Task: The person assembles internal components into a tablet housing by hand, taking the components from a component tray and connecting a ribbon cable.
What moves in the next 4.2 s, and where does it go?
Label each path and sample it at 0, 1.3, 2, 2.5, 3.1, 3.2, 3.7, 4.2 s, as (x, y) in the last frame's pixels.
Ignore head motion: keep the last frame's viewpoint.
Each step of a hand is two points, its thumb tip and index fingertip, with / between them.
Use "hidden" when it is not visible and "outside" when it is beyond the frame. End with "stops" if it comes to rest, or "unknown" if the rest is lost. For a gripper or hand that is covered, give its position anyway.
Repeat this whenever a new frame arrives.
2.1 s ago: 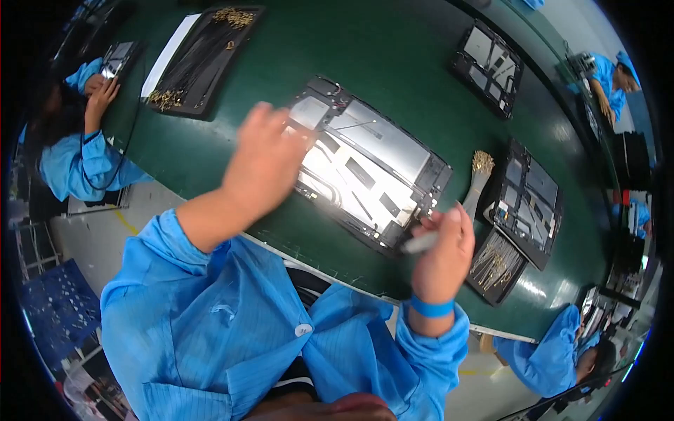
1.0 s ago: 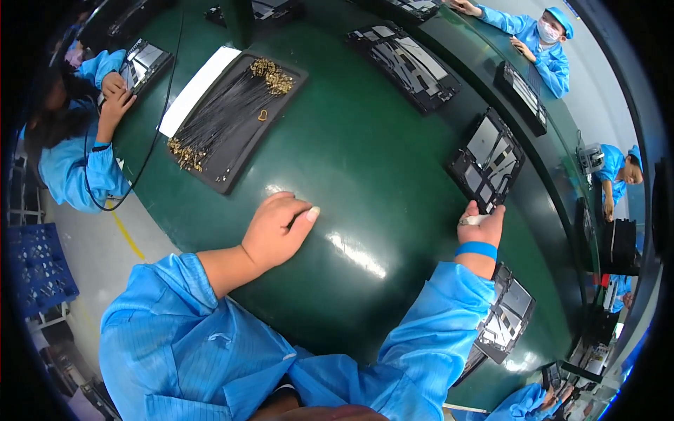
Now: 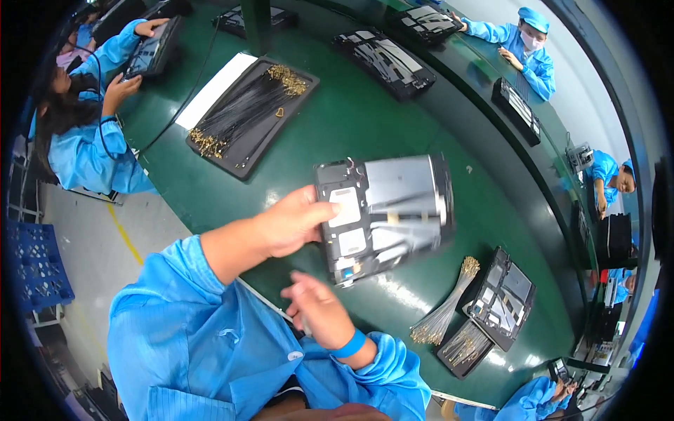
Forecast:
open tablet housing: (384, 218) (373, 251) stops
white pen-shaped pressing tool: hidden (335, 313) (333, 328) (357, 313) (358, 283) (356, 282) (346, 278) (360, 270)
thin black cable with gold ends: hidden (324, 273) (320, 301) (259, 229) (257, 234) (258, 234) (257, 235) (275, 239)
left hand: (341, 205)/(355, 198) (310, 275)/(326, 263) (297, 300)/(320, 292) (317, 273)/(323, 265) (311, 274)/(325, 262) (311, 275)/(325, 263) (311, 274)/(322, 263) (302, 258)/(299, 268)
right hand: (296, 286)/(290, 275) (333, 279)/(315, 278) (324, 302)/(323, 293) (377, 283)/(387, 269) (381, 282)/(389, 268) (380, 282)/(387, 268) (360, 269)/(360, 266) (396, 255)/(388, 247)

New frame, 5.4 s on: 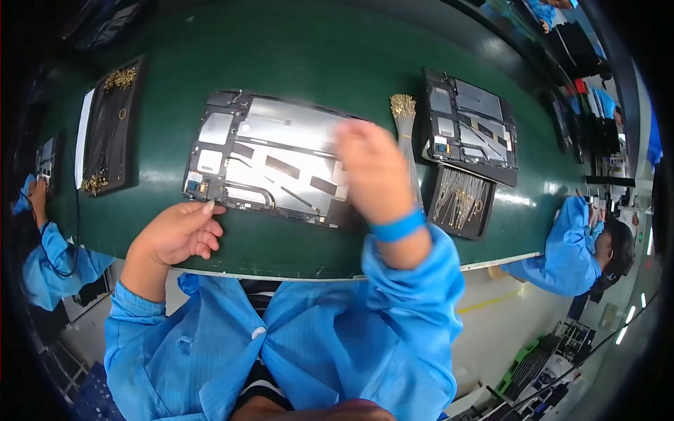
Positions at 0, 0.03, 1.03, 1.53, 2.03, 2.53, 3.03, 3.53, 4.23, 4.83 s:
open tablet housing: (284, 158) (284, 158) (284, 158) (284, 158) (284, 158) (284, 158) (284, 158) (296, 157) (204, 2) (204, 2)
white pen-shaped pressing tool: hidden hidden (344, 278) (346, 227) (332, 218) (324, 221) (341, 210) (362, 261) hidden hidden
thin gray cable with gold ends: hidden hidden (314, 282) (306, 218) (307, 217) (306, 218) hidden hidden hidden hidden
left hand: (210, 202)/(222, 213) (210, 202)/(222, 213) (299, 284)/(311, 268) (292, 226)/(297, 214) (290, 227)/(298, 213) (289, 228)/(297, 215) (248, 186)/(255, 173) (182, 143)/(190, 144) (308, 103)/(306, 109) (435, 131)/(428, 112)
right hand: (337, 146)/(338, 135) (373, 151)/(375, 144) (319, 287)/(320, 283) (374, 212)/(375, 191) (355, 217)/(360, 196) (332, 214)/(335, 205) (360, 176)/(356, 170) (353, 207)/(343, 219) (486, 128)/(486, 131) (517, 168)/(505, 174)

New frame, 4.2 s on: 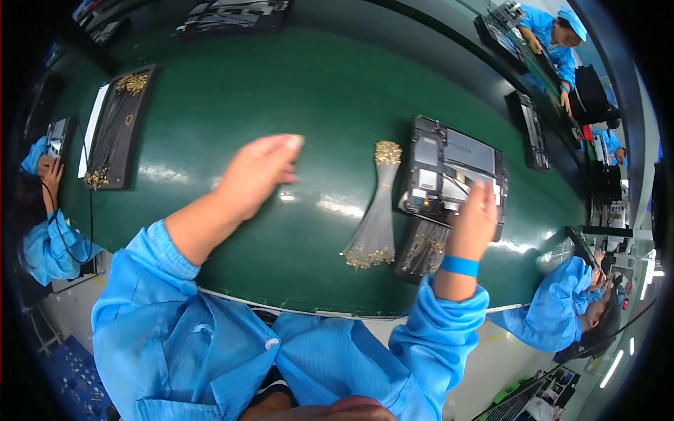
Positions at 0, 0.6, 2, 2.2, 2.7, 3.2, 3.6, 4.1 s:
open tablet housing: (455, 177) (461, 174) (258, 166) stops
white pen-shaped pressing tool: hidden hidden (259, 242) (247, 259) (234, 260) (251, 246) (234, 205) (225, 204)
thin black cable with gold ends: hidden hidden (98, 132) (100, 160) (140, 215) stops
left hand: (294, 142)/(295, 144) (417, 182)/(416, 160) (103, 137)/(104, 137) (110, 165)/(106, 156) (162, 223)/(158, 208) (209, 220)/(211, 211) unknown
right hand: (475, 181)/(478, 182) (506, 221)/(494, 227) (236, 233)/(247, 228) (228, 210)/(240, 208) (207, 212)/(214, 217) (242, 199)/(242, 200) (248, 185)/(252, 172) (232, 187)/(234, 182)

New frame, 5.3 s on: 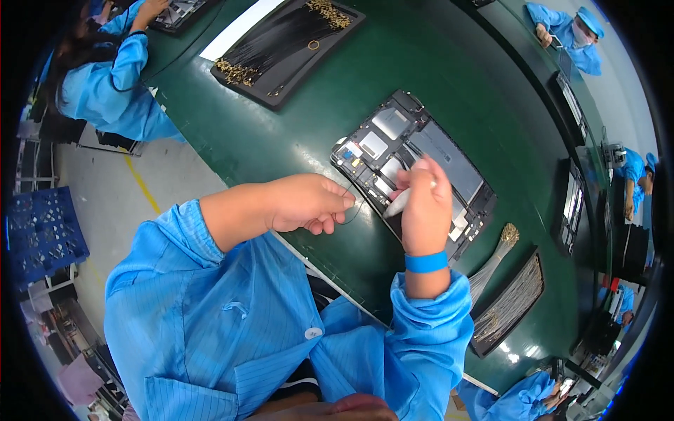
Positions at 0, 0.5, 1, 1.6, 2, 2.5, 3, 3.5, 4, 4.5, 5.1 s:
open tablet housing: (416, 174) (416, 174) (416, 174) (416, 174) (416, 174) (416, 174) (416, 174) (416, 174) (416, 174) (416, 174) (422, 190)
white pen-shaped pressing tool: (399, 203) hidden hidden hidden hidden hidden (450, 268) (445, 248) (442, 244) (437, 270) (431, 299)
thin black cable with gold ends: (356, 208) (393, 139) (397, 135) (405, 138) (412, 141) (421, 144) (421, 144) (421, 144) (421, 144) (421, 144) hidden
thin gray cable with gold ends: hidden hidden hidden (494, 328) (466, 305) (386, 234) (415, 234) (416, 233) (417, 233) hidden hidden
left hand: (351, 203)/(352, 207) (338, 170)/(341, 187) (341, 167)/(341, 186) (365, 225)/(365, 211) (381, 261)/(413, 256) (385, 288)/(401, 283) (397, 231)/(410, 227) (394, 230)/(411, 225) (396, 232)/(412, 225) (396, 235)/(409, 226) (348, 114)/(340, 122)
right hand: (423, 169)/(412, 163) (456, 181)/(450, 181) (497, 316)/(492, 319) (494, 334)/(490, 332) (464, 318)/(471, 313) (392, 299)/(385, 296) (491, 268)/(486, 250) (472, 253)/(479, 239) (466, 250)/(475, 237) (430, 219)/(436, 214) (447, 255)/(429, 268)

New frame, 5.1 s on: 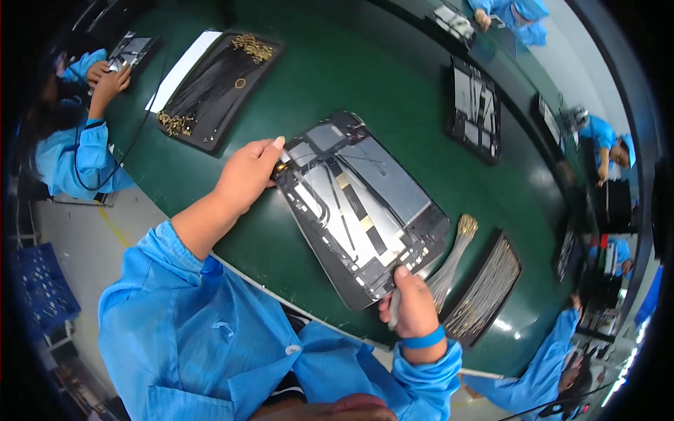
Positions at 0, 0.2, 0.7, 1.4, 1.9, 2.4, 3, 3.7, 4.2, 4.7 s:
open tablet housing: (361, 205) (369, 146) outside outside outside outside hidden hidden hidden hidden
open tablet housing: (475, 107) (475, 107) (466, 99) (409, 113) (348, 225) (346, 204) stops
white pen-shaped pressing tool: (395, 307) (409, 254) (464, 165) (380, 190) hidden hidden (306, 290) (345, 286) (346, 296) (330, 305)
thin black cable with gold ends: hidden hidden hidden hidden hidden (226, 81) (264, 149) (307, 238) (303, 243) (218, 236)
left hand: (282, 144)/(280, 151) (286, 132)/(278, 125) (305, 148)/(304, 150) (313, 129)/(319, 141) (301, 186)/(314, 177) (222, 85)/(216, 83) (252, 154)/(254, 141) (274, 242)/(281, 234) (271, 236)/(275, 227) (293, 267)/(302, 257)
right hand: (402, 263)/(388, 277) (424, 196)/(405, 214) (484, 130)/(471, 145) (402, 150)/(386, 158) (262, 292)/(259, 286) (254, 278)/(250, 276) (282, 249)/(276, 242) (340, 246)/(326, 247) (339, 256)/(331, 243) (319, 268)/(309, 269)

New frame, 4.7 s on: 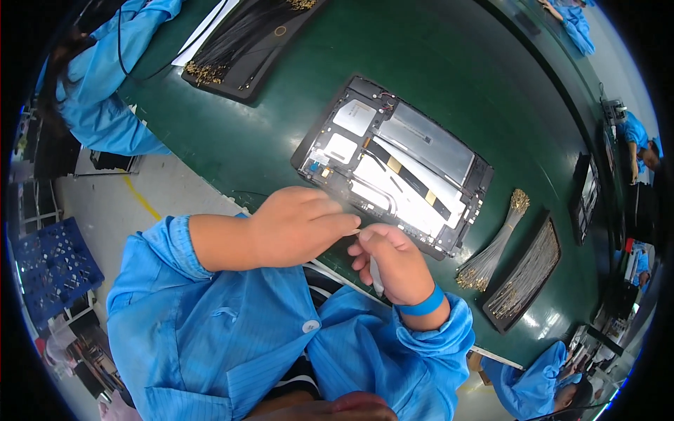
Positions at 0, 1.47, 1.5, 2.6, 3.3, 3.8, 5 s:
white pen-shaped pressing tool: (376, 275) (382, 204) (383, 204) (390, 194) hidden hidden (417, 307)
thin black cable with gold ends: (253, 194) (355, 200) (355, 200) (309, 185) (329, 190) (354, 126) (393, 134)
thin gray cable with gold ends: hidden hidden hidden hidden hidden (484, 279) (351, 218)
left hand: (338, 230)/(350, 219) (335, 208)/(346, 194) (335, 208)/(346, 194) (303, 202)/(306, 192) (319, 210)/(322, 203) (307, 185)/(313, 198) (376, 292)/(404, 280)
right hand: (366, 232)/(355, 233) (406, 198)/(411, 183) (407, 198)/(410, 183) (429, 167)/(415, 160) (347, 165)/(350, 156) (482, 279)/(487, 276) (397, 302)/(394, 295)

